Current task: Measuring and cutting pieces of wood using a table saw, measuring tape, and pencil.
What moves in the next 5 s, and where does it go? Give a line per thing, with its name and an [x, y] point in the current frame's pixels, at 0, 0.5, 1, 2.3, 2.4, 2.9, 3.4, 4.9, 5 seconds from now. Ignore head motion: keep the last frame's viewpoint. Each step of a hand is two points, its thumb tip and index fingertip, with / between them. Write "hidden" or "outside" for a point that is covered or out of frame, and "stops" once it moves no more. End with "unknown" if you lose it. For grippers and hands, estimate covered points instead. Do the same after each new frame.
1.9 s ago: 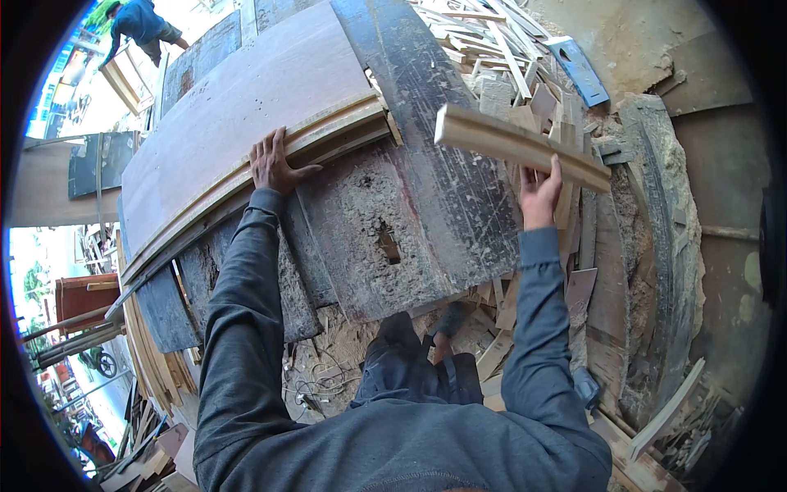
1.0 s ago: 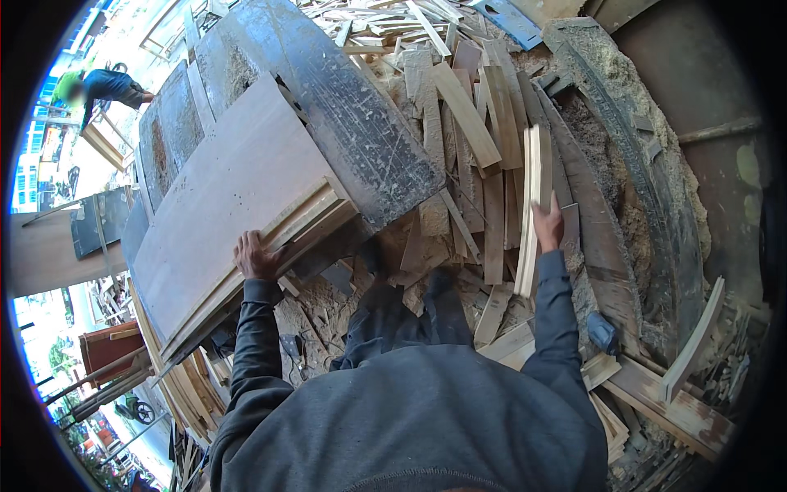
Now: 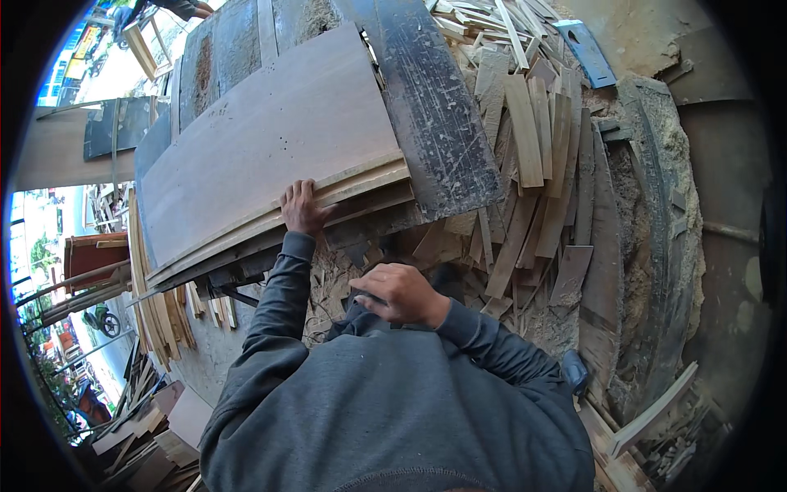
long grooved wooden beam: [278, 213] [276, 217] [319, 197] [314, 207] stops
plywood saw sled: [271, 145] [256, 168] stops
green tape measure: hidden hidden hidden [288, 289] [316, 296] [372, 271] [310, 240] [276, 208] [277, 209]
black pencil: hidden hidden hidden [648, 484] [594, 381] [411, 256] [495, 159] [345, 178] [343, 178]
left hand: [339, 204]/[311, 184] [277, 229]/[266, 208] [364, 197]/[338, 170] [289, 288]/[287, 284] [307, 298]/[318, 290] [382, 270]/[380, 252] [325, 239]/[323, 233] [287, 201]/[284, 204] [287, 201]/[284, 204]
right hand: [363, 304]/[355, 287] [464, 287]/[467, 277] [448, 268]/[454, 266] unknown

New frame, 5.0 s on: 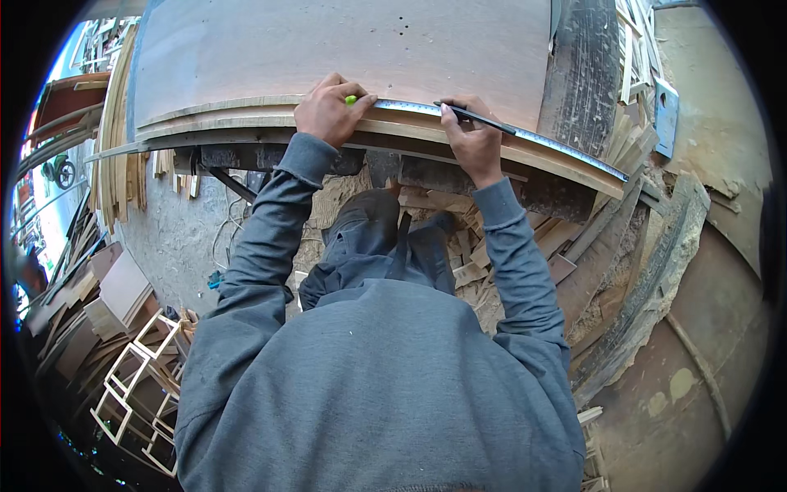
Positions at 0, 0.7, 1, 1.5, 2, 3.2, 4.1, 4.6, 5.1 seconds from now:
green tape measure: [352, 100] [353, 100] [353, 99] [354, 100] [355, 100] [353, 99] [440, 173] [379, 211] [270, 137]
black pencil: [477, 118] [472, 116] [470, 113] [470, 114] [475, 111] [474, 111] [696, 308] hidden hidden
left hand: [373, 98]/[363, 98] [375, 98]/[364, 99] [375, 98]/[364, 99] [374, 98]/[365, 100] [375, 98]/[364, 99] [374, 99]/[364, 100] [469, 192]/[446, 158] [362, 186]/[385, 197] [273, 153]/[263, 153]
right hand: [444, 109]/[447, 105] [439, 110]/[441, 106] [436, 110]/[439, 106] [438, 108]/[440, 106] [441, 105]/[442, 103] [440, 106]/[442, 104] [678, 296]/[672, 271] unknown

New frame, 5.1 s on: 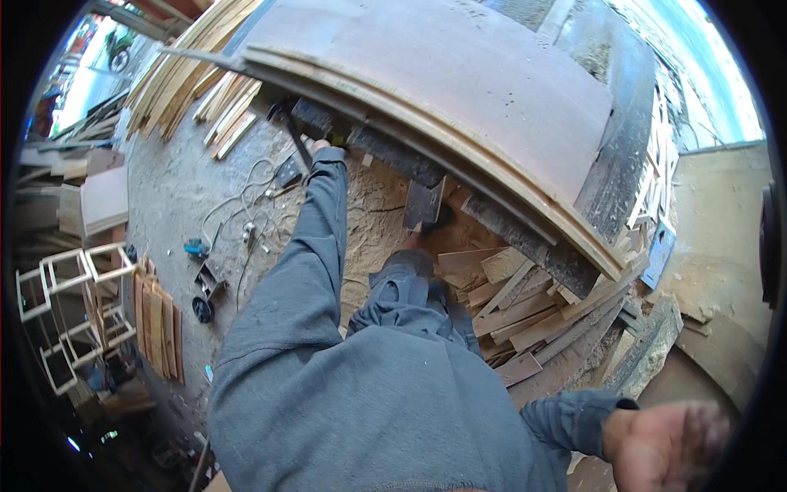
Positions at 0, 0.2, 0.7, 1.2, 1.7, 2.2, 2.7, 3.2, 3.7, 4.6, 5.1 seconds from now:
long grooved wooden beam: [457, 139] [457, 139] [457, 139] [514, 176] [539, 195] [535, 192] [547, 193] [568, 146] [577, 142] stops
plywood saw sled: [449, 74] [449, 74] [449, 74] [449, 74] [449, 74] [449, 74] [485, 81] [512, 49] [509, 45] [508, 49] [515, 47]
left hand: [330, 153]/[320, 148] [312, 137]/[314, 136] [409, 130]/[402, 81] [455, 161]/[471, 135] [486, 189]/[503, 148] [489, 181]/[500, 148] [495, 190]/[511, 152] [515, 145]/[535, 106] [524, 136]/[540, 95] stops

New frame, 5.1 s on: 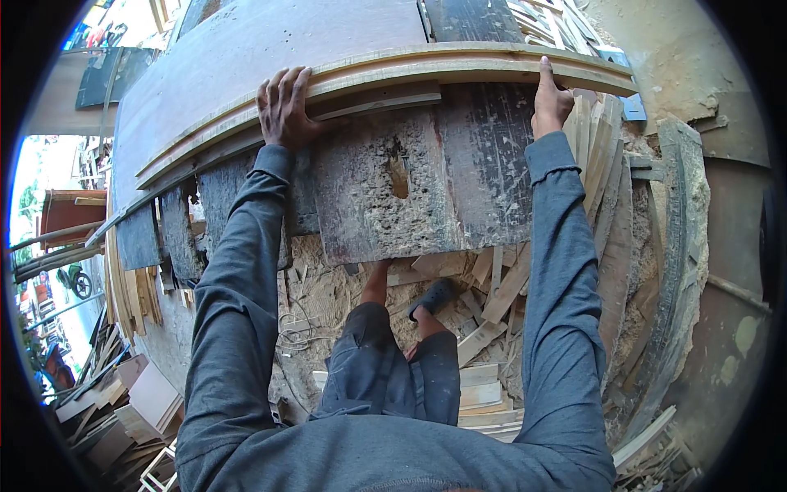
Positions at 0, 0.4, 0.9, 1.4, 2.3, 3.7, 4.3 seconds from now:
long grooved wooden beam: [375, 70] [377, 70] [381, 70] [381, 71] [372, 51] [362, 27] [360, 66]
plywood saw sled: [267, 47] [267, 51] [272, 47] [270, 49] [264, 28] [264, 13] [258, 43]
left hand: [343, 116]/[311, 67] [344, 121]/[313, 69] [344, 120]/[313, 70] [344, 120]/[307, 68] [341, 94]/[310, 42] [341, 63]/[310, 17] [343, 103]/[314, 55]
right hand: [543, 59]/[552, 79] [548, 59]/[553, 77] [542, 62]/[549, 80] [541, 63]/[548, 82] [545, 44]/[544, 52] [542, 19]/[540, 32] [558, 57]/[554, 59]

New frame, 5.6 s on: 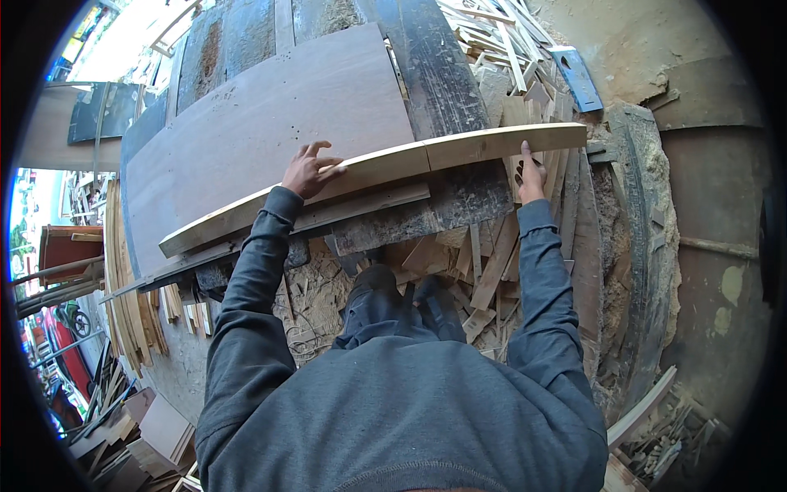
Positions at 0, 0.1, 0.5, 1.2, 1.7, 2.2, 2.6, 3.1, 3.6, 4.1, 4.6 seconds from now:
long grooved wooden beam: [369, 170] [369, 163] [375, 173] [377, 174] [383, 172] [384, 174] [372, 134] [359, 108] stops
plywood saw sled: [271, 135] [270, 137] [270, 137] [270, 137] [270, 137] [275, 139] [271, 111] [265, 96] stops
left hand: [342, 167]/[339, 152] [345, 164]/[338, 155] [351, 199]/[331, 175] [353, 197]/[325, 177] [343, 197]/[324, 174] [355, 215]/[326, 173] [348, 171]/[317, 134] [342, 145]/[311, 106] [343, 146]/[315, 104] [329, 131]/[317, 104] [332, 129]/[316, 104]
right hand: [522, 142]/[520, 154] [521, 140]/[518, 150] [523, 151]/[515, 150] [513, 149]/[511, 154] [511, 153]/[511, 158] [513, 155]/[512, 155] [501, 116]/[503, 122] [495, 86]/[497, 96] [498, 86]/[501, 95] [497, 88]/[499, 96] [494, 87]/[494, 97]

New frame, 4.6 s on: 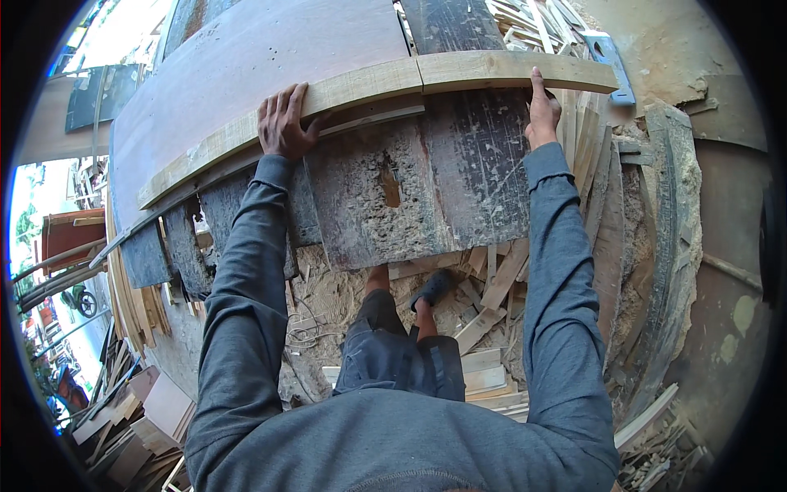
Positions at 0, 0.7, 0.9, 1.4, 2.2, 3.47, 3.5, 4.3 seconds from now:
long grooved wooden beam: [364, 85] [357, 79] [353, 66] [265, 84] [296, 264] [297, 261] [296, 262] [344, 254]
short wood offcut: hidden hidden hidden [548, 108] [535, 267] [581, 165] stops
plywood saw sled: [252, 70] [248, 57] [247, 47] [255, 46] [268, 159] [260, 176] stops
left hand: [325, 113]/[304, 82] [335, 124]/[304, 73] [333, 110]/[303, 61] [331, 79]/[299, 43] [353, 251]/[324, 230] [334, 267]/[311, 236] [320, 268]/[298, 237] [337, 290]/[310, 242]
right hand: [533, 69]/[531, 81] [528, 60]/[528, 62] [523, 49]/[526, 52] [584, 125]/[568, 123] [552, 302]/[540, 292] [518, 295]/[525, 276] [521, 298]/[529, 279] [470, 302]/[476, 281]

